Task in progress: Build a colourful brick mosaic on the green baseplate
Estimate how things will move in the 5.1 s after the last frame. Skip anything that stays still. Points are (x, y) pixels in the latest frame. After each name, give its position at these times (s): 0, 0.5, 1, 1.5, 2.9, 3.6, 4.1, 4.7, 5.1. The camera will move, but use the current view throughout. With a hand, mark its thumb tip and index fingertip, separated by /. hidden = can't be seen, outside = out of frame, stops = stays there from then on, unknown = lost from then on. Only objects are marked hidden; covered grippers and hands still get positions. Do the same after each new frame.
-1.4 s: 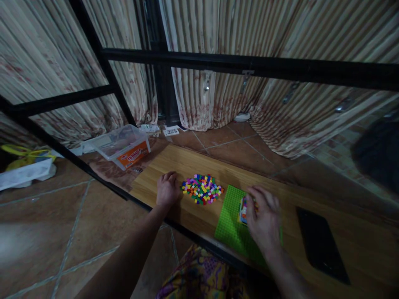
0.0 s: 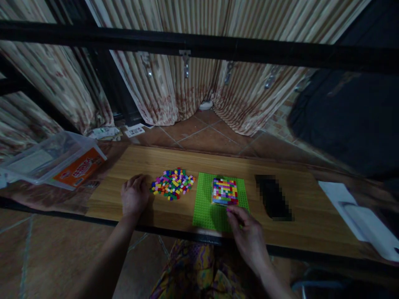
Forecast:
small pink brick: (229, 214) (232, 204) (233, 203) (230, 205) hidden hidden hidden hidden hidden
small red brick: hidden hidden hidden hidden hidden (183, 203) (206, 219) (229, 201) (233, 201)
right hand: (229, 214)/(225, 209) (234, 203)/(230, 203) (234, 207)/(229, 204) (228, 220)/(223, 211) (179, 204)/(178, 205) (184, 204)/(181, 204) (208, 219)/(203, 216) (232, 204)/(228, 200) (231, 202)/(231, 197)

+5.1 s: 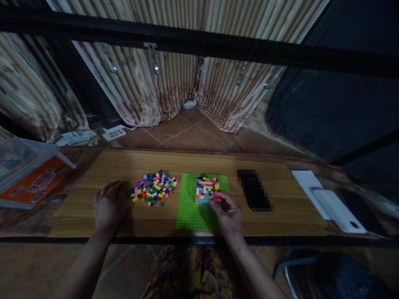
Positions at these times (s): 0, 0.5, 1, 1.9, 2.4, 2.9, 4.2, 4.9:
small green brick: (162, 204) (162, 204) (162, 204) (184, 213) (208, 201) (211, 199) hidden hidden
small dark brick: hidden hidden hidden hidden hidden hidden (153, 206) (171, 210)
right hand: (214, 201)/(214, 195) (213, 201)/(215, 193) (196, 210)/(194, 205) (185, 216)/(179, 211) (211, 203)/(208, 199) (212, 200)/(213, 199) (154, 207)/(152, 205) (172, 212)/(169, 209)

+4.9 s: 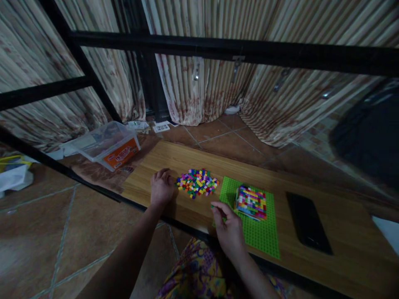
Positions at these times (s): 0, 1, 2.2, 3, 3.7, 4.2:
small dark brick: (213, 207) (255, 212) (251, 209) hidden hidden hidden
left hand: (170, 177)/(172, 173) (171, 176)/(173, 171) (170, 176)/(172, 171) (170, 176)/(172, 172) (224, 196)/(224, 179) (255, 217)/(260, 184)
right hand: (215, 209)/(210, 205) (258, 220)/(253, 212) (255, 215)/(248, 209) (273, 217)/(266, 207) (298, 230)/(291, 223) (319, 249)/(308, 238)

